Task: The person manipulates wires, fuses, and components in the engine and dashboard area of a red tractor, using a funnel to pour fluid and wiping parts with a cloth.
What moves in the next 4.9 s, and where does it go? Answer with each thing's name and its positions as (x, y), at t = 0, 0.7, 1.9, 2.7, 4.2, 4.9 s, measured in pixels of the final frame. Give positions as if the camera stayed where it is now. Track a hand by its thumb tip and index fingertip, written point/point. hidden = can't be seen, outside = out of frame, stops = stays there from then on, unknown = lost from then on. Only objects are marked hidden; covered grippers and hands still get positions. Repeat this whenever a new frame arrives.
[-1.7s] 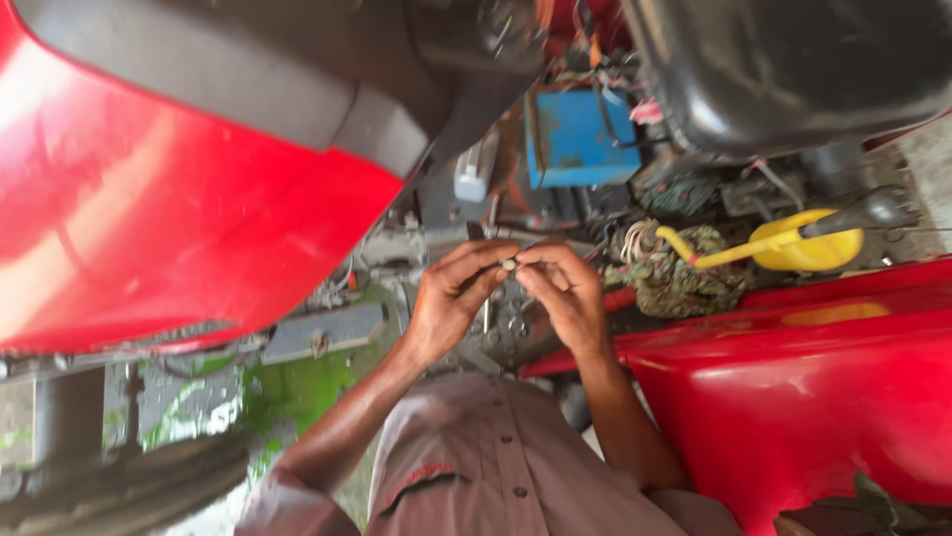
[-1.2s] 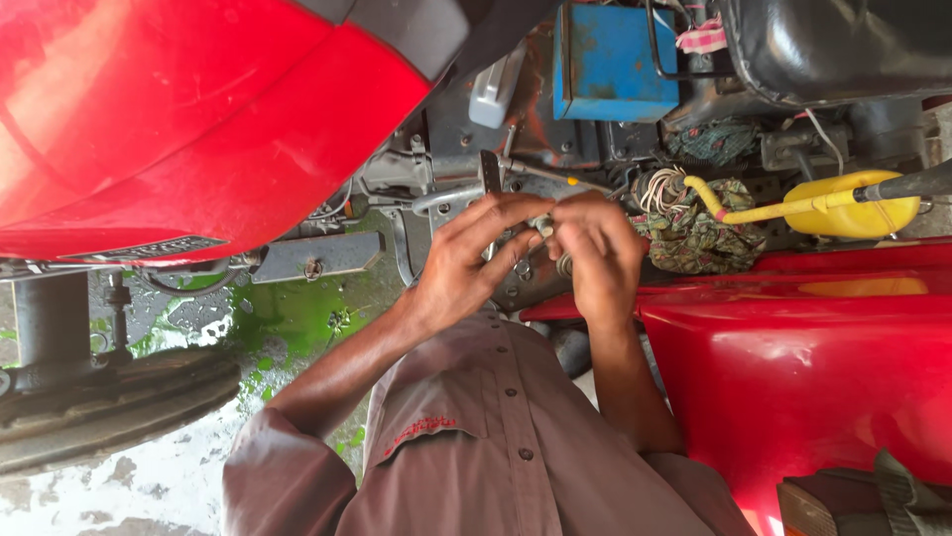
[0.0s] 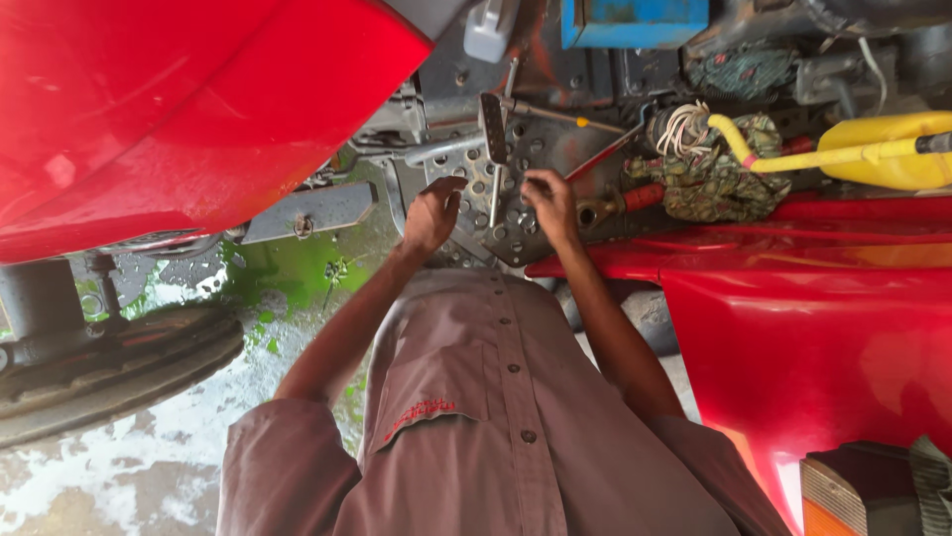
left hand: (456, 194)/(463, 181) (449, 237)/(448, 204) (443, 243)/(441, 203) (443, 244)/(443, 199) (444, 248)/(438, 202) (448, 251)/(443, 206)
right hand: (523, 184)/(524, 173) (472, 207)/(468, 198) (466, 199)/(460, 192) (466, 201)/(460, 190) (459, 211)/(452, 201) (463, 212)/(456, 203)

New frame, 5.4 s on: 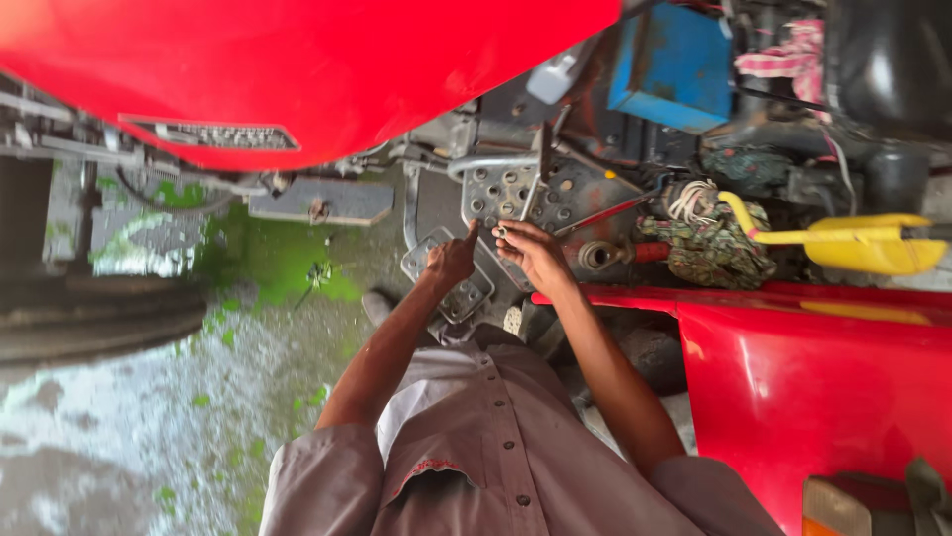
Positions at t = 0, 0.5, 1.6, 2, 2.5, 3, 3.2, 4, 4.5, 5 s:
small metal banjo bolt: (498, 232) (540, 247) (526, 258) (506, 256) (462, 269) (468, 271) (453, 265) (505, 291) (545, 308) (532, 282)
dark olive green cloth: (927, 499) (927, 499) (927, 499) (927, 499) (927, 499) (927, 499) (927, 499) (927, 499) (915, 532) (665, 275)
left hand: (464, 259)/(472, 221) (475, 234)/(494, 221) (518, 267)/(527, 245) (499, 265)/(508, 245) (458, 275)/(468, 263) (462, 280)/(477, 265) (449, 276)/(461, 261) (501, 293)/(519, 281) (533, 307)/(558, 293) (516, 284)/(540, 271)
right hand: (512, 237)/(504, 225) (555, 256)/(546, 233) (546, 255)/(523, 246) (518, 249)/(494, 251) (598, 278)/(608, 276) (566, 279)/(570, 267) (562, 272)/(563, 261) (633, 315)/(622, 283) (870, 496)/(898, 505) (757, 262)/(749, 241)

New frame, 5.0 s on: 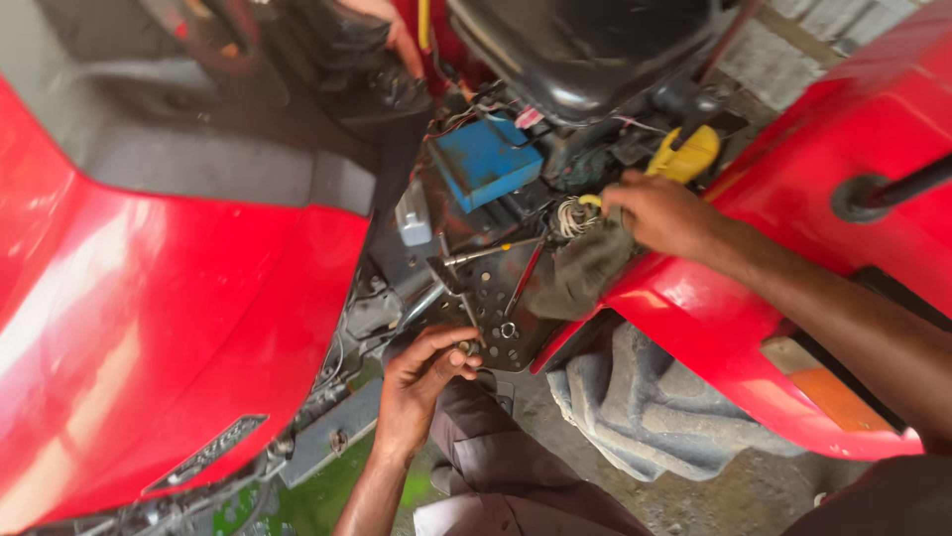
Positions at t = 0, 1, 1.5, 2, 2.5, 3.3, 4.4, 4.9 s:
small metal banjo bolt: (470, 347) (504, 293) (503, 290) (506, 284) (513, 285) (515, 284) (524, 282) (505, 286)
dark olive green cloth: (580, 271) (527, 238) stops
left hand: (459, 356)/(471, 336) (500, 306)/(498, 275) (500, 303)/(498, 278) (508, 297)/(502, 275) (516, 303)/(507, 271) (512, 297)/(506, 264) (514, 297)/(517, 270) (498, 295)/(503, 278)
right hand: (621, 219)/(604, 211) (524, 299)/(508, 279) (520, 289)/(509, 280) (521, 288)/(514, 275) (532, 292)/(522, 275) (533, 280)/(524, 273) (539, 292)/(523, 275) (518, 295)/(507, 280)

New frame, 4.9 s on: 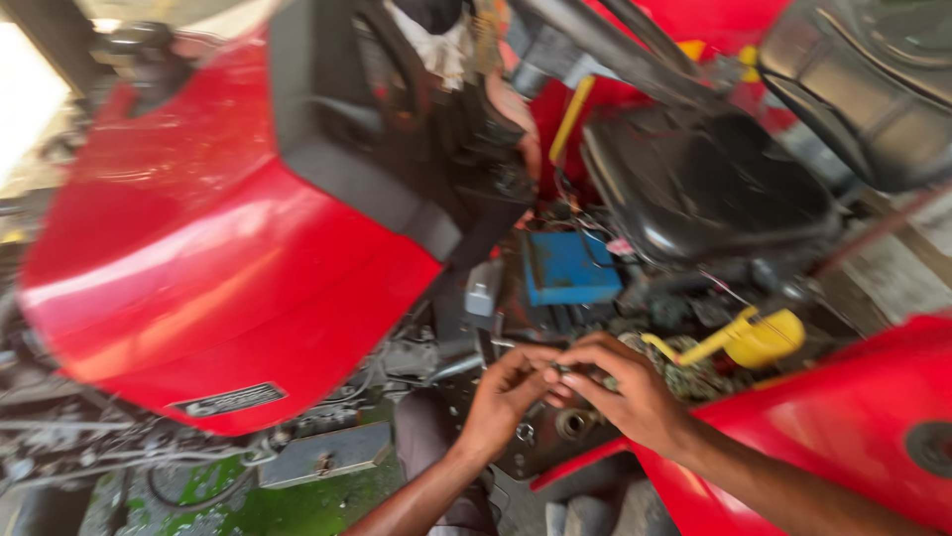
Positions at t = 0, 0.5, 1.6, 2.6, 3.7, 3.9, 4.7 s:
small metal banjo bolt: (561, 368) (565, 361) (560, 370) hidden hidden hidden (573, 340)
dark olive green cloth: (587, 328) (587, 328) (587, 328) (602, 325) (588, 379) (592, 370) (642, 399)
left hand: (551, 373)/(559, 359) (556, 375)/(554, 352) (552, 382)/(556, 361) (598, 354)/(586, 335) (574, 328)/(570, 349) (577, 330)/(565, 356) (562, 325)/(593, 323)
right hand: (571, 381)/(565, 363) (589, 358)/(577, 351) (606, 338)/(604, 338) (637, 363)/(635, 356) (612, 364)/(626, 355) (613, 363)/(617, 354) (614, 355)/(618, 350)

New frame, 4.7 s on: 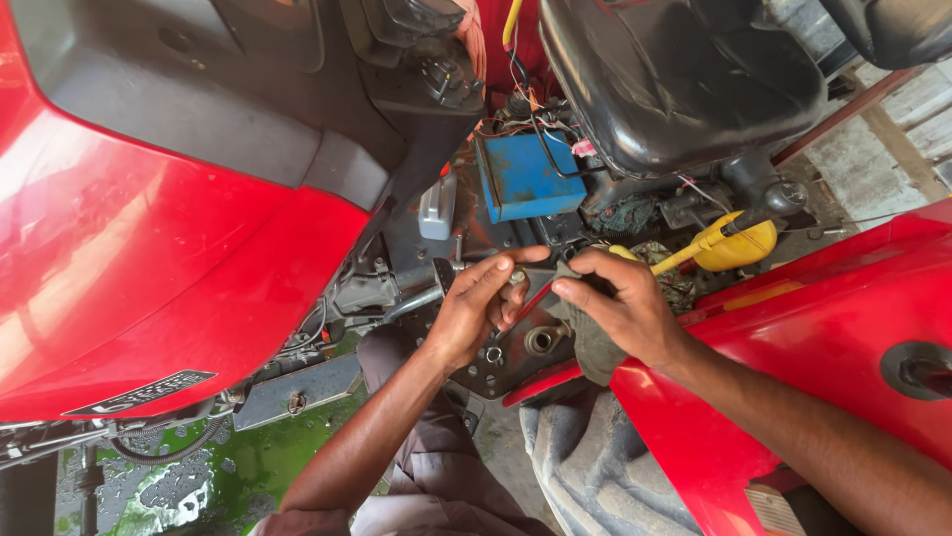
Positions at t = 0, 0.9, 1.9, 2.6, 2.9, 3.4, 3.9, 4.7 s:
small metal banjo bolt: (516, 277) hidden (555, 294) (549, 285) (531, 280) (541, 291) (564, 290) (577, 264)
dark olive green cloth: (592, 331) (572, 334) (579, 321) (571, 322) (569, 312) (585, 342) (585, 344) hidden
left hand: (503, 262)/(538, 255) (539, 290)/(553, 256) (545, 301)/(553, 287) (537, 283)/(546, 284) (516, 268)/(530, 275) (524, 278)/(547, 283) (552, 286)/(568, 281) (491, 259)/(499, 254)
right hand: (560, 289)/(564, 282) (559, 291)/(555, 287) (573, 277)/(574, 271) (559, 301)/(557, 281) (558, 313)/(564, 300) (563, 306)/(567, 283) (567, 302)/(573, 281) (570, 276)/(573, 263)

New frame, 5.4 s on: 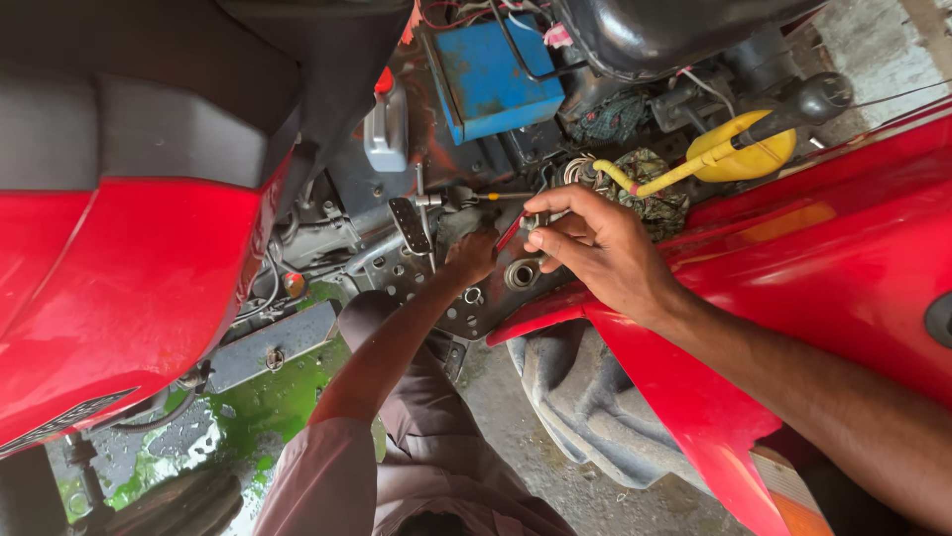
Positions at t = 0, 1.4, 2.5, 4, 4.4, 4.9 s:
small metal banjo bolt: (534, 222) (531, 207) (504, 256) stops
dark olive green cloth: hidden (486, 245) (486, 327) stops
left hand: (492, 250)/(494, 241) (497, 199)/(491, 196) (487, 266)/(472, 251) (487, 267)/(488, 246) stops
right hand: (539, 236)/(530, 213) (533, 226)/(524, 198) (518, 259)/(505, 235) (525, 249)/(506, 235) (527, 246)/(511, 233) (528, 246)/(513, 244)

